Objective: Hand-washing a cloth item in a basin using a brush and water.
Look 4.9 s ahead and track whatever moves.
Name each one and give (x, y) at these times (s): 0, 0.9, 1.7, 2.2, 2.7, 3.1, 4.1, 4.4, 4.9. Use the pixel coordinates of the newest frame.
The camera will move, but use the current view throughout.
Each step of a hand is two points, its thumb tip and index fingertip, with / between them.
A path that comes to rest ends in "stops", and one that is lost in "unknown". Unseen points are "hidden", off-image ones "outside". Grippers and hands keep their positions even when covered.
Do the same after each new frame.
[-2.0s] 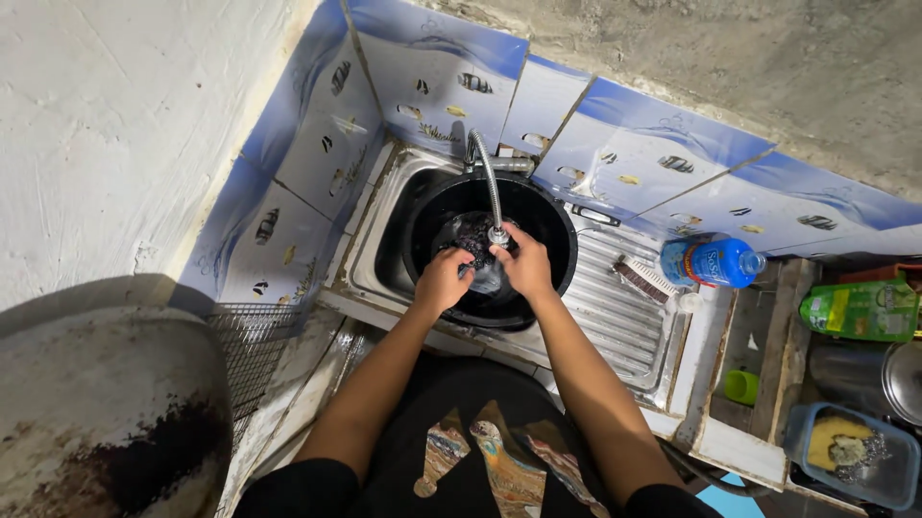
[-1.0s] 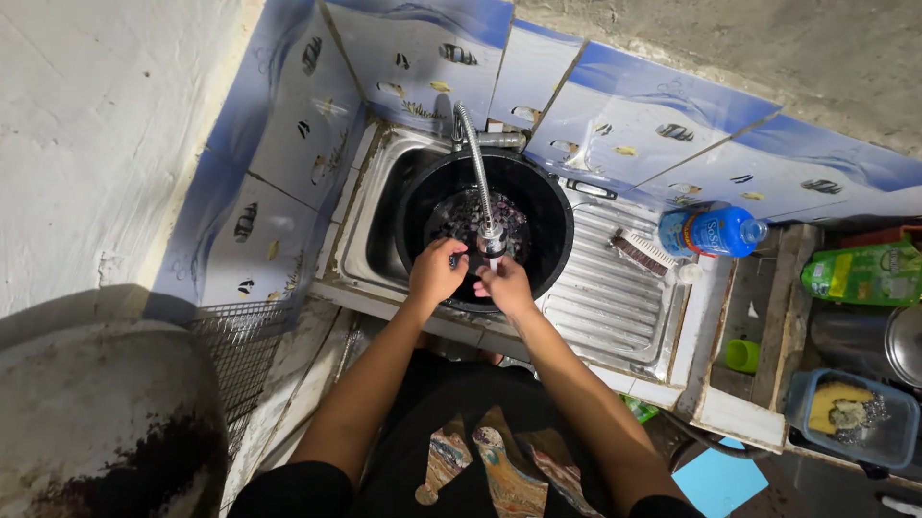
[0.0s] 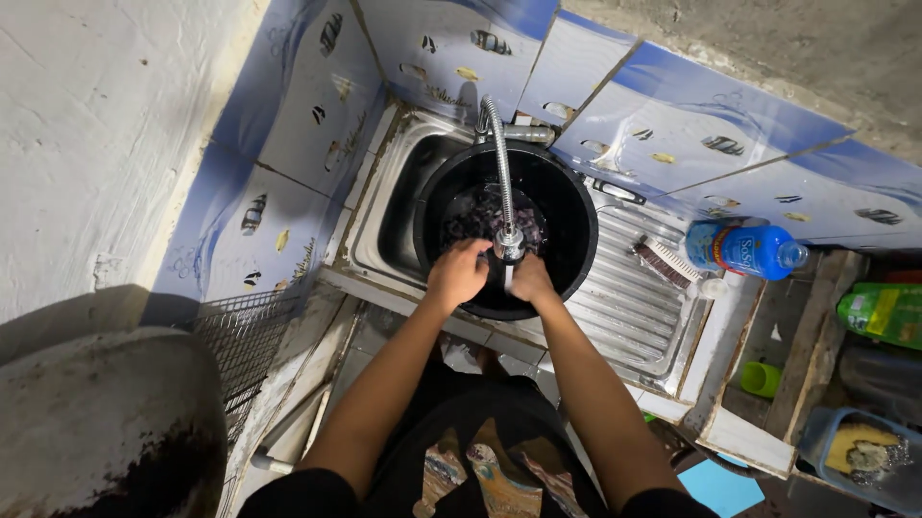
left hand: (485, 262)/(488, 240) (507, 273)/(506, 249) (491, 231)/(501, 238) (475, 224)/(487, 234) (474, 233)/(494, 235) (466, 230)/(487, 230) (473, 227)/(488, 232) (452, 233)/(490, 230) (448, 224)/(479, 217)
right hand: (504, 271)/(510, 264) (495, 259)/(510, 233) (493, 242)/(506, 219) (492, 247)/(507, 222) (492, 245)/(504, 221) (487, 249)/(498, 226) (488, 247)/(503, 223) (497, 245)/(512, 218) (518, 237)/(531, 209)

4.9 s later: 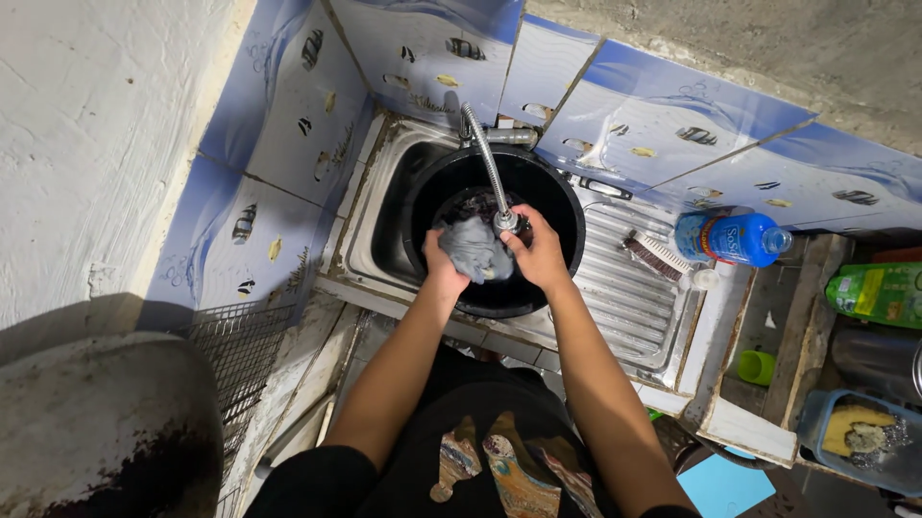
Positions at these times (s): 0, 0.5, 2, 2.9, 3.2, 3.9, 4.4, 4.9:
gray cloth: (474, 250) (474, 234) (487, 214) (481, 230) (489, 235) (496, 246) (512, 225) (520, 222)
left hand: (437, 228)/(467, 219) (488, 236)/(445, 220) (496, 223)/(473, 201) (477, 209)/(472, 220) (474, 214)/(481, 227) (500, 215)/(492, 205) (495, 217)/(487, 208) (487, 211)/(481, 199)
right hand: (504, 235)/(515, 208) (501, 234)/(510, 208) (503, 220)/(511, 194) (494, 225)/(505, 199) (493, 228)/(503, 203) (493, 280)/(505, 235) (470, 274)/(478, 232) (468, 249)/(493, 221)

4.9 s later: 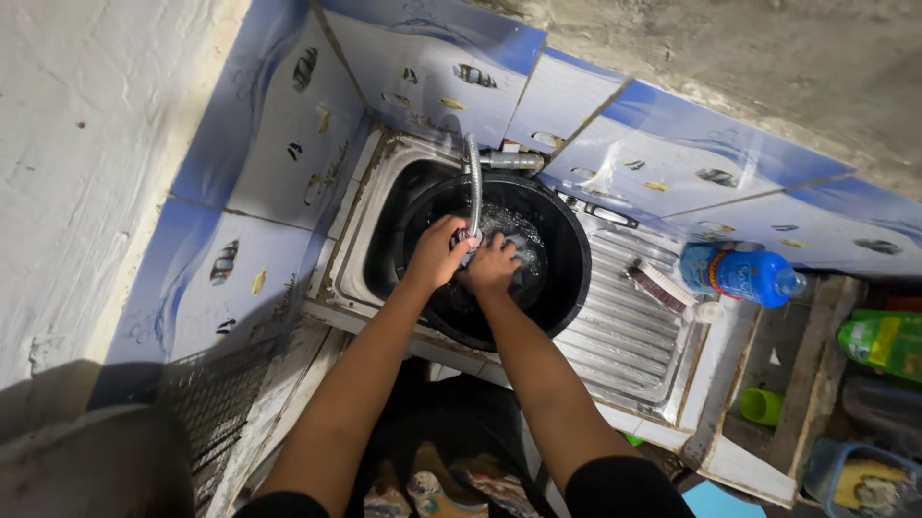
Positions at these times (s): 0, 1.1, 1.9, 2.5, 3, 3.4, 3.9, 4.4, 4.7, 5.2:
gray cloth: (510, 248) (505, 231) (512, 252) (511, 243) (519, 247) (488, 269) (488, 269) (477, 256) (477, 259) (457, 246)
left hand: (475, 240)/(469, 227) (478, 236)/(473, 223) (477, 235)/(473, 221) (479, 231)/(473, 217) (480, 231)/(475, 217) (494, 252)/(489, 237) (469, 272)/(461, 253) (496, 254)/(458, 238) (479, 246)/(468, 243) (500, 281)/(465, 238)
right hand: (455, 272)/(482, 243) (460, 263)/(483, 221) (458, 262)/(473, 223) (473, 273)/(483, 233) (473, 245)/(480, 234) (513, 268)/(512, 236) (486, 233)/(494, 225) (490, 234)/(497, 229) (493, 232)/(502, 228) (488, 230)/(497, 218)

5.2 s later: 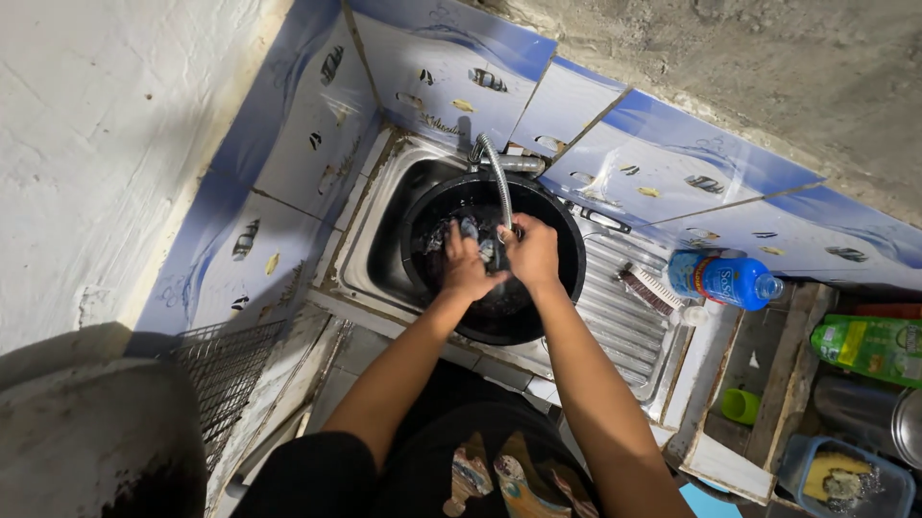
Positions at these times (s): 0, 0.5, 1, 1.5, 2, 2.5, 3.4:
gray cloth: (473, 240) (492, 245) (467, 237) (473, 243) (480, 236) (475, 237) (465, 237)
left hand: (506, 279)/(473, 237) (509, 245)/(509, 236) (510, 245)/(507, 234) (484, 253)/(465, 244) (500, 279)/(470, 218) (486, 245)/(472, 219) (487, 259)/(466, 240)

